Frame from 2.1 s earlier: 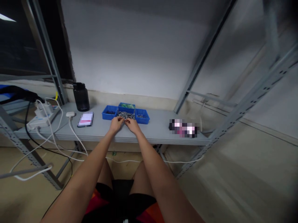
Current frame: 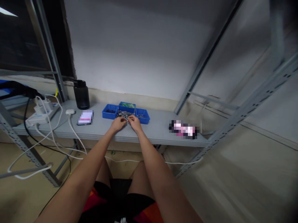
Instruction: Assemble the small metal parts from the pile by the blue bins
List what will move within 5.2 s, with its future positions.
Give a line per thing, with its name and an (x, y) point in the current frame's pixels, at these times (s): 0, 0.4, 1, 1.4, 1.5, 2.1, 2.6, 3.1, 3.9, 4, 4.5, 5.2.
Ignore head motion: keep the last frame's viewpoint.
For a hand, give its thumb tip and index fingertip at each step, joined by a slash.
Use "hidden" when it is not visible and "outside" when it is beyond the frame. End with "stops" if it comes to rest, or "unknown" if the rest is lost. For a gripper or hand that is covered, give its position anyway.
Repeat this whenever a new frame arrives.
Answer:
left hand: (126, 122)/(127, 122) (124, 119)/(126, 119) (125, 119)/(125, 119) (126, 119)/(126, 119) (125, 119)/(126, 119) (125, 120)/(126, 121) (124, 120)/(125, 120) (114, 108)/(112, 106) (120, 121)/(120, 120) (120, 121)/(120, 120) (120, 121)/(121, 121) (123, 122)/(124, 122)

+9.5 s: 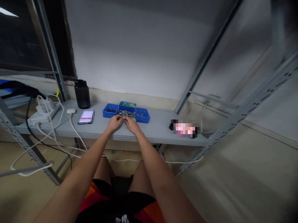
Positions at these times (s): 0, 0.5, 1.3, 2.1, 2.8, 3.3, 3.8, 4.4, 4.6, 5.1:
left hand: (123, 118)/(124, 119) (122, 121)/(123, 121) (122, 122)/(123, 122) (122, 120)/(123, 118) (118, 111)/(117, 110) (126, 116)/(127, 115) unknown

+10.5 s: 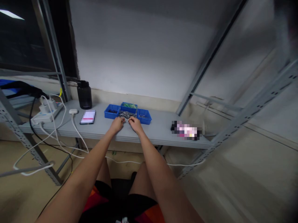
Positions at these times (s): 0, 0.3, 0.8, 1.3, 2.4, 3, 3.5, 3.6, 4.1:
right hand: (129, 121)/(127, 122) (132, 117)/(132, 114) (129, 122)/(127, 119) (127, 122)/(128, 121) (128, 121)/(126, 119) (128, 121)/(126, 120) (129, 118)/(127, 117) (129, 118)/(127, 117) (126, 123)/(124, 123)

